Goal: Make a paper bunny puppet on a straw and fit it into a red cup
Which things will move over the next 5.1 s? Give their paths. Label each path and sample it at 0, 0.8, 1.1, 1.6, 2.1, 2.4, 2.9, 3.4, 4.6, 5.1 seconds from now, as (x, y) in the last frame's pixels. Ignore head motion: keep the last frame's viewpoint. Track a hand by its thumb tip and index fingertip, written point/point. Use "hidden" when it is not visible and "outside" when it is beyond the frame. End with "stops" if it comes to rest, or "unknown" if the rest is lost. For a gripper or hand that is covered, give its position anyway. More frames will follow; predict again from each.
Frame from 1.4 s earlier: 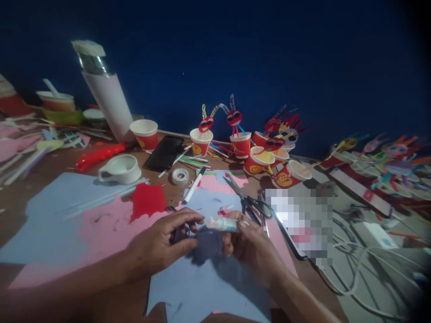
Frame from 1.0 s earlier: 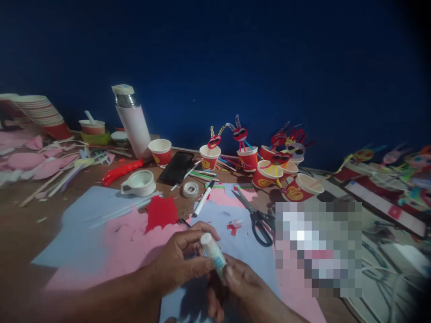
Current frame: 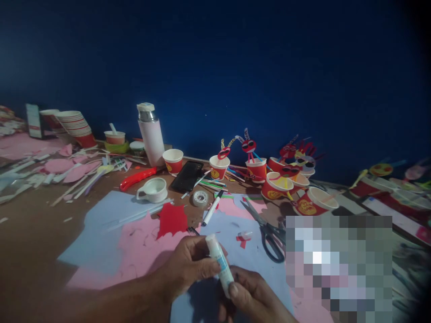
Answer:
white glue stick: (220, 264) (220, 265) (222, 263) (223, 262) (221, 259) (224, 262) (189, 201) (195, 202) (200, 218) (200, 218)
pink and blue paper circle: hidden hidden hidden hidden hidden hidden (219, 286) (219, 286) hidden (227, 252)
left hand: (225, 269)/(224, 263) (225, 267)/(223, 257) (224, 264)/(220, 255) (223, 264)/(221, 255) (221, 259)/(219, 254) (224, 261)/(219, 258) (192, 204)/(195, 200) (197, 208)/(200, 196) (214, 302)/(220, 290) (217, 245)/(218, 263)
right hand: (230, 287)/(222, 306) (234, 277)/(226, 292) (223, 290)/(235, 285) (224, 285)/(234, 285) (231, 277)/(230, 280) (227, 275)/(238, 279) (240, 272)/(239, 273) (241, 274)/(239, 279) (236, 276)/(230, 276) (252, 251)/(239, 255)

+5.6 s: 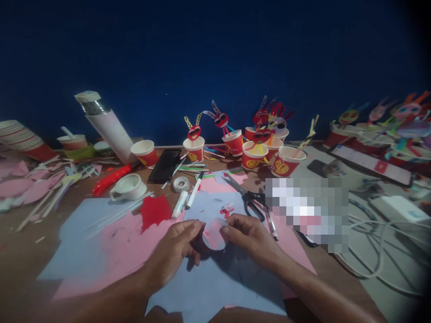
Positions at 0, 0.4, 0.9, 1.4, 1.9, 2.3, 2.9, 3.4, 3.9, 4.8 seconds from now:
pink and blue paper circle: (214, 235) (211, 241) (211, 244) (211, 232) (216, 229) (216, 232) (211, 239) (203, 240) (189, 225) (200, 246)
left hand: (201, 223)/(208, 236) (205, 233)/(204, 242) (206, 237)/(202, 241) (202, 227)/(197, 233) (203, 237)/(201, 241) (202, 239)/(201, 244) (205, 234)/(205, 234) (201, 231)/(198, 234) (185, 220)/(181, 221) (197, 236)/(193, 239)
right hand: (222, 228)/(231, 238) (218, 233)/(228, 244) (217, 236)/(224, 247) (214, 241)/(229, 246) (219, 238)/(226, 244) (219, 239)/(226, 246) (215, 246)/(228, 254) (215, 245)/(225, 252) (236, 217)/(234, 219) (243, 200)/(237, 190)

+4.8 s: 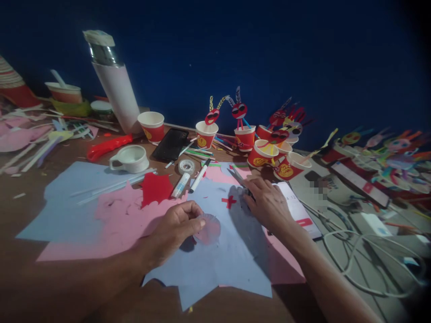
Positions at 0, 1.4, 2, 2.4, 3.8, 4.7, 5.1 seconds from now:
pink and blue paper circle: (207, 229) (209, 228) (210, 243) (210, 249) (208, 249) (201, 228) (208, 230)
red paper bunny ear: (229, 203) (227, 197) (219, 219) (220, 231) hidden (207, 202) (212, 203)
left hand: (206, 219)/(200, 222) (209, 219)/(202, 221) (217, 233)/(206, 233) (217, 240)/(208, 236) (213, 243)/(210, 237) (205, 216)/(201, 219) (202, 214)/(203, 214)
right hand: (247, 193)/(242, 183) (233, 197)/(226, 198) (224, 216)/(219, 217) (224, 226)/(217, 220) (220, 234)/(210, 226) (206, 212)/(211, 219) (211, 213)/(218, 219)

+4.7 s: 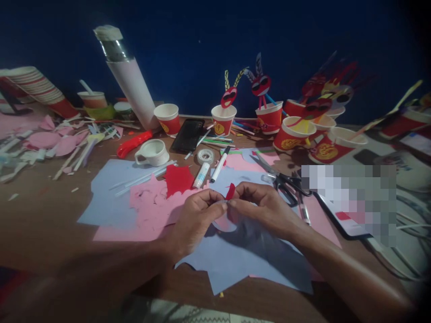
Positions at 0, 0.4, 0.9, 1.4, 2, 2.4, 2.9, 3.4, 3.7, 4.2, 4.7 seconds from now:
pink and blue paper circle: (226, 218) (233, 219) (233, 224) (226, 212) (228, 207) (228, 212) (235, 220) (236, 216) (235, 215) (233, 214) (232, 213)
red paper bunny ear: (230, 191) (235, 191) (232, 196) (221, 187) (224, 184) (223, 188) (236, 192) (242, 186) (238, 188) stops
left hand: (229, 205)/(225, 208) (226, 204)/(227, 204) (230, 210)/(226, 211) (224, 199)/(220, 203) (219, 195)/(222, 198) (228, 201)/(223, 204) (235, 210)/(230, 210) (236, 207)/(228, 201) stops
right hand: (230, 201)/(236, 209) (235, 203)/(244, 209) (233, 207)/(241, 213) (231, 202)/(238, 209) (234, 205)/(239, 211) (232, 203)/(238, 210) (234, 197)/(239, 202) (240, 187)/(246, 196) (237, 189)/(244, 201) (236, 191)/(240, 200) (234, 195)/(239, 199)

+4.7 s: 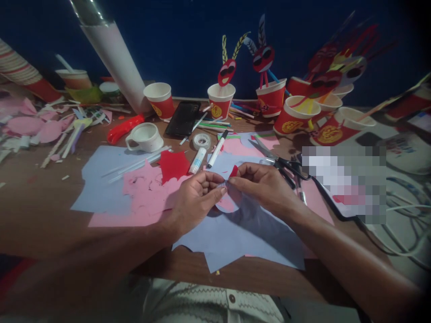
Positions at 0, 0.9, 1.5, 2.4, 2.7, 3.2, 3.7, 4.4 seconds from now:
pink and blue paper circle: (228, 197) (226, 201) (226, 201) (221, 196) (220, 192) (222, 192) (221, 192) (217, 190)
red paper bunny ear: (234, 172) (228, 177) (225, 174) (216, 171) (215, 168) (215, 168) (215, 169) (209, 167)
left hand: (231, 189)/(223, 182) (226, 190)/(222, 192) (225, 188)/(221, 191) (220, 183)/(216, 187) (218, 182)/(215, 183) (221, 184)/(220, 183) (225, 187)/(223, 188) (221, 181)/(218, 185)
right hand: (230, 179)/(236, 183) (229, 179)/(228, 185) (227, 187)/(231, 194) (228, 184)/(228, 190) (227, 189)/(232, 194) (228, 191)/(232, 196) (226, 189)/(230, 197) (263, 170)/(256, 170)

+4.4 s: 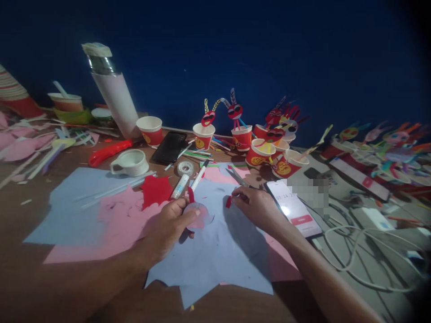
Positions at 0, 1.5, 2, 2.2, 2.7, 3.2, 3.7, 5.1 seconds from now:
pink and blue paper circle: (197, 216) (197, 223) (197, 223) (196, 223) (195, 222) (195, 224) (196, 229) (200, 222)
red paper bunny ear: (191, 195) (196, 200) (196, 200) (197, 200) (194, 199) (194, 201) (193, 205) (198, 198)
red paper bunny ear: (229, 202) (207, 207) (208, 209) (207, 210) (207, 205) (208, 204) (207, 207) (212, 201)
right hand: (236, 197)/(232, 197) (210, 205)/(212, 202) (211, 205)/(212, 204) (210, 207)/(211, 205) (210, 201)/(209, 197) (204, 212)/(208, 221) (207, 217)/(210, 224) (208, 210)/(216, 216)

